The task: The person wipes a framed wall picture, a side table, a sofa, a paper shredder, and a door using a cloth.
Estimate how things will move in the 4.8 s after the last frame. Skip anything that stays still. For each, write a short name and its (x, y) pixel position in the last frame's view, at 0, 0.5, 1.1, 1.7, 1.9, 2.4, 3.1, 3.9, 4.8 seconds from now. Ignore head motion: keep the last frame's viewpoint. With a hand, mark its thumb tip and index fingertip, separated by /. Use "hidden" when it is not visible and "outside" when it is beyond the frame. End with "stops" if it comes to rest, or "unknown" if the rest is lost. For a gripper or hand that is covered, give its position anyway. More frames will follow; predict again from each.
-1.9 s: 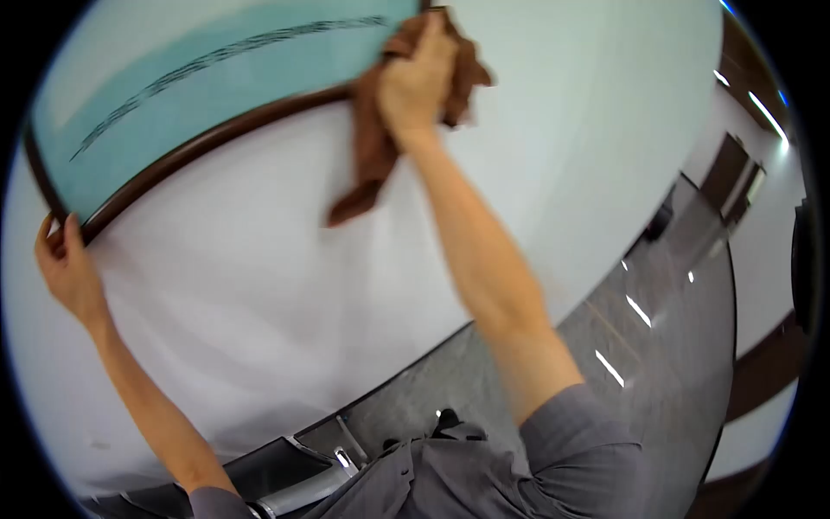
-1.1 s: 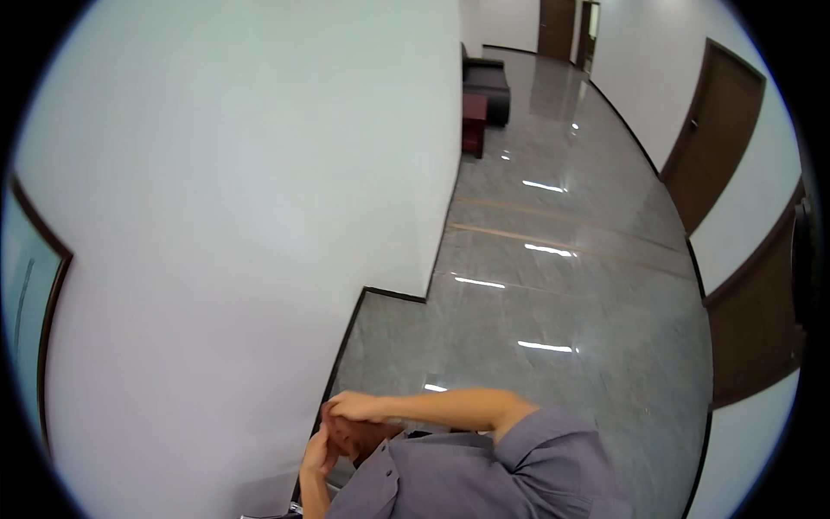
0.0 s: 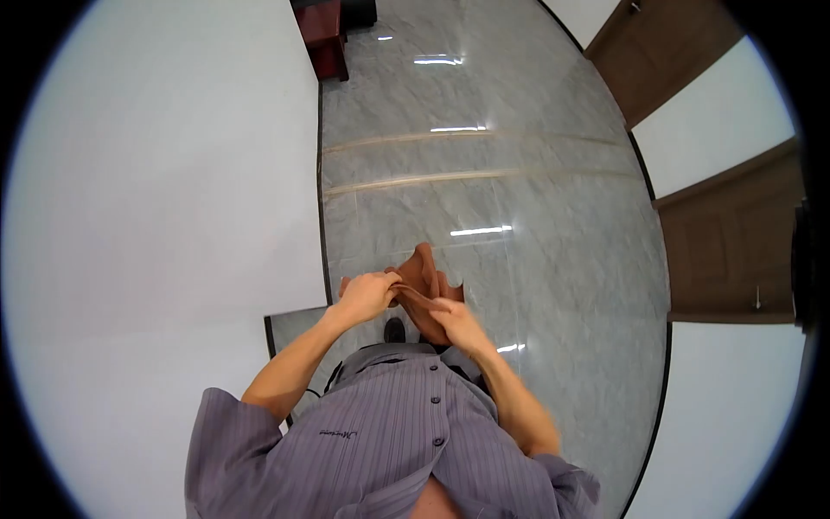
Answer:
brown cleaning cloth: (418, 293) (419, 132) (392, 27) outside outside outside (309, 34) (299, 26) (320, 12)
left hand: (395, 290)/(398, 284) (397, 129)/(406, 122) (402, 18)/(404, 13) outside outside outside (310, 34)/(298, 37) (283, 28)/(274, 31) (324, 15)/(317, 16)
right hand: (431, 308)/(420, 304) (421, 106)/(406, 117) (405, 30)/(397, 37) outside outside outside (357, 17)/(359, 21) (334, 8)/(333, 11) (324, 8)/(317, 6)

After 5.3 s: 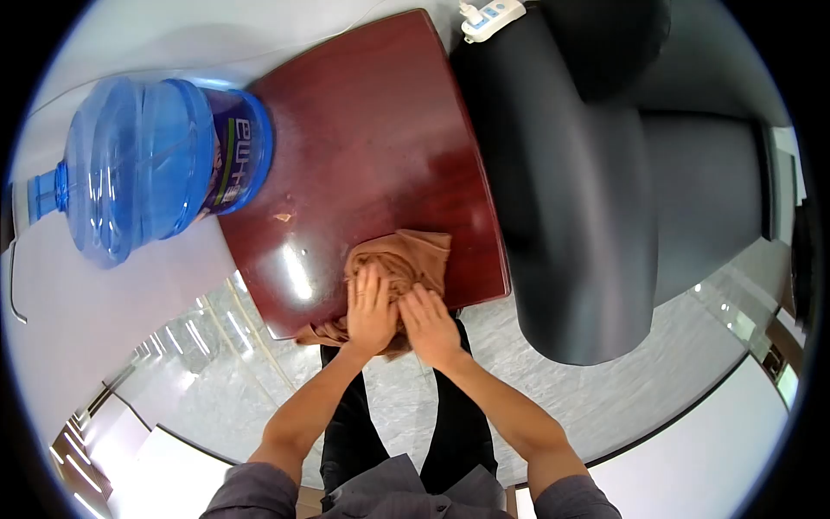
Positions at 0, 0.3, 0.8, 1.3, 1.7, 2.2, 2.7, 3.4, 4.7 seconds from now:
brown cleaning cloth: (396, 283) (497, 231) (315, 248) (303, 295) (406, 294) (414, 292) (407, 248) (384, 254) (319, 349)
left hand: (394, 300)/(384, 273) (493, 256)/(499, 223) (312, 262)/(295, 235) (312, 336)/(308, 327) (336, 333)/(328, 320) (318, 316)/(304, 300) (301, 328)/(295, 325) (300, 316)/(290, 302) (288, 357)/(289, 352)
right hand: (409, 322)/(403, 299) (494, 275)/(506, 247) (345, 308)/(341, 282) (318, 329)/(308, 323) (441, 312)/(446, 296) (385, 302)/(388, 294) (412, 230)/(417, 216) (422, 213)/(425, 206) (323, 355)/(322, 345)

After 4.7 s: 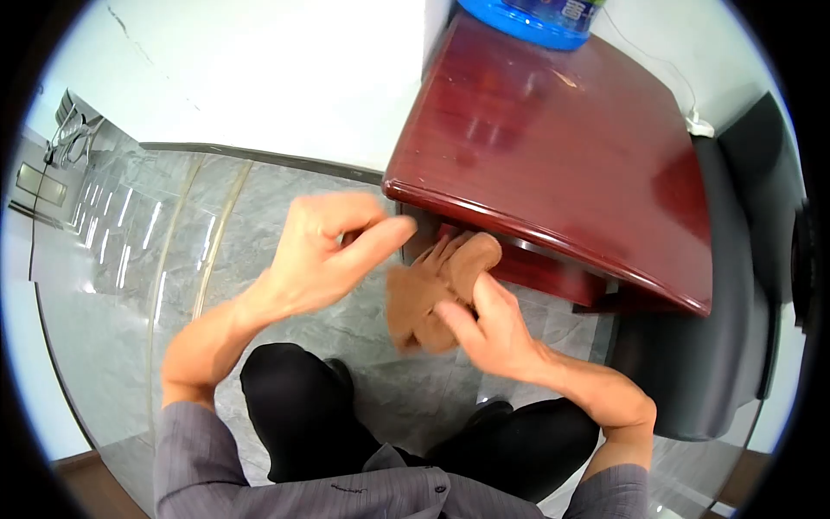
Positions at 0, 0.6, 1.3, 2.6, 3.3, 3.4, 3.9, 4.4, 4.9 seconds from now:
brown cleaning cloth: (438, 288) (381, 197) (370, 149) (653, 326) hidden hidden hidden hidden (680, 213)
left hand: (392, 231)/(391, 232) (382, 219)/(368, 158) (396, 167)/(389, 145) (577, 276)/(611, 212) (563, 284)/(593, 191) (576, 286)/(602, 193) (586, 283)/(601, 207) (579, 283)/(612, 206) (573, 202)/(593, 175)
right hand: (444, 305)/(451, 283) (464, 191)/(459, 155) (454, 221)/(459, 175) (668, 317)/(680, 313) (548, 243)/(556, 232) (527, 249)/(535, 236) (562, 232)/(568, 229) (532, 297)/(536, 284) (639, 251)/(658, 223)

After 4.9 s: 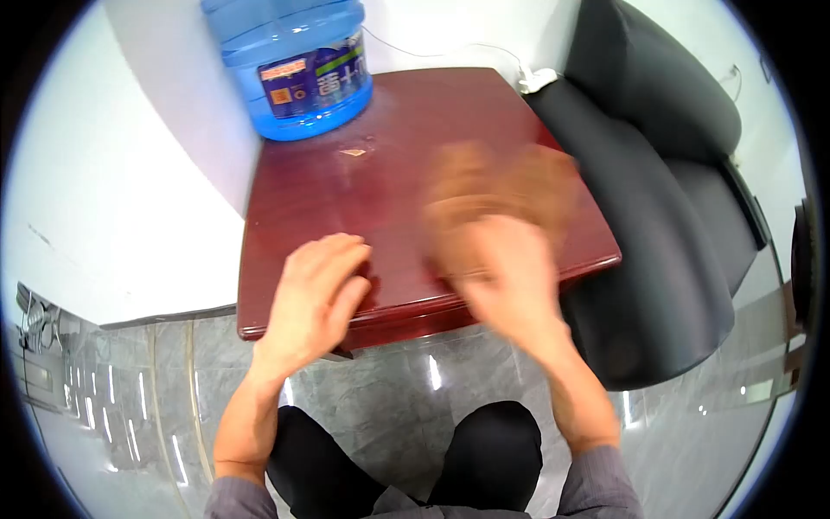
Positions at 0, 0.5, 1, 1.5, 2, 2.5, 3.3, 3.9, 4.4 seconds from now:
brown cleaning cloth: (499, 208) (474, 99) (249, 288) (583, 201) (438, 194) (452, 64) outside hidden outside
left hand: (358, 284)/(362, 252) (264, 270)/(251, 238) (193, 301)/(190, 269) (302, 292)/(278, 246) (370, 227)/(310, 195) (382, 231)/(306, 199) outside outside outside
right hand: (473, 273)/(474, 238) (457, 109)/(467, 100) (296, 305)/(281, 293) (579, 246)/(594, 217) (442, 267)/(437, 205) (449, 87)/(449, 67) outside unknown

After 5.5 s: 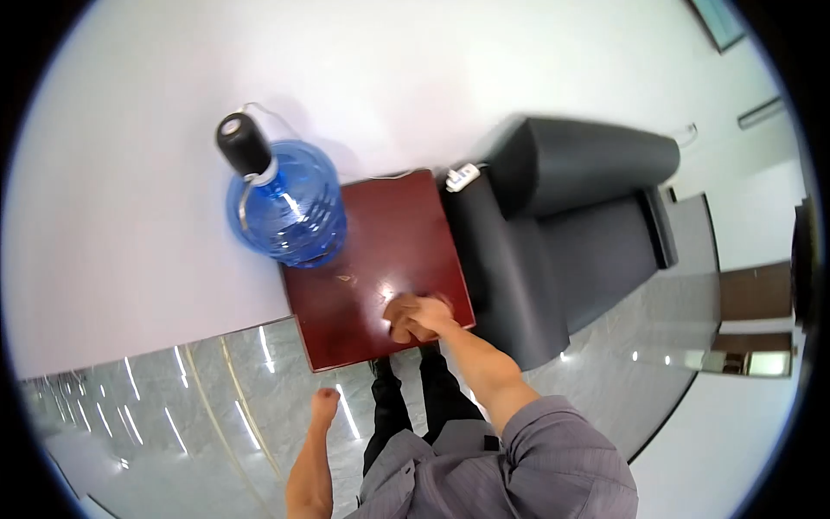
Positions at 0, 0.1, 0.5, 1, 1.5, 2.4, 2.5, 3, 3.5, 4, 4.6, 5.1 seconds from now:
brown cleaning cloth: (412, 318) (460, 343) (522, 390) (529, 229) (474, 268) (477, 190) (479, 211) (456, 203) (481, 262) (494, 344) (483, 323) (508, 234)
left hand: (339, 393)/(336, 392) (336, 408)/(333, 410) (351, 368)/(348, 370) (464, 310)/(456, 311) (442, 275)/(440, 291) stops
right hand: (405, 316)/(404, 310) (461, 342)/(465, 339) (525, 376)/(527, 373) (513, 239)/(516, 229) (482, 273)/(479, 271) (479, 216)/(474, 207) (486, 237)/(481, 228) (454, 223)/(451, 221) (487, 266)/(481, 259) (506, 356)/(501, 351) (490, 342)/(488, 337) (505, 256)/(508, 244)

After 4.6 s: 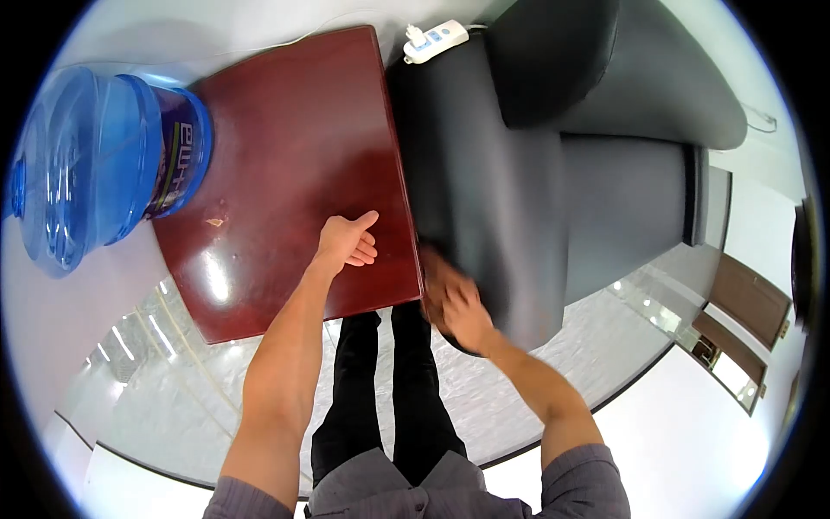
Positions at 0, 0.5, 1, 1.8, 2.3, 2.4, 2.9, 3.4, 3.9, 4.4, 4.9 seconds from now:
brown cleaning cloth: (442, 285) (508, 155) (529, 216) (558, 334) (488, 335) (551, 317) (563, 315) (559, 163) (567, 225) (569, 230) (601, 230)
left hand: (377, 213)/(370, 242) (378, 216)/(368, 246) (379, 215)/(367, 242) (551, 287)/(560, 261) (555, 295)/(566, 269) (555, 295)/(567, 270) (557, 301)/(564, 271) (523, 214)/(519, 195) (564, 210)/(550, 211) (567, 183)/(553, 206) (571, 185)/(555, 205)
right hand: (448, 319)/(447, 307) (495, 194)/(505, 173) (519, 234)/(528, 208) (558, 341)/(569, 332) (506, 327)/(500, 317) (549, 317)/(542, 311) (559, 327)/(564, 317) (549, 177)/(555, 157) (572, 232)/(564, 233) (578, 240)/(562, 240) (586, 246)/(583, 242)

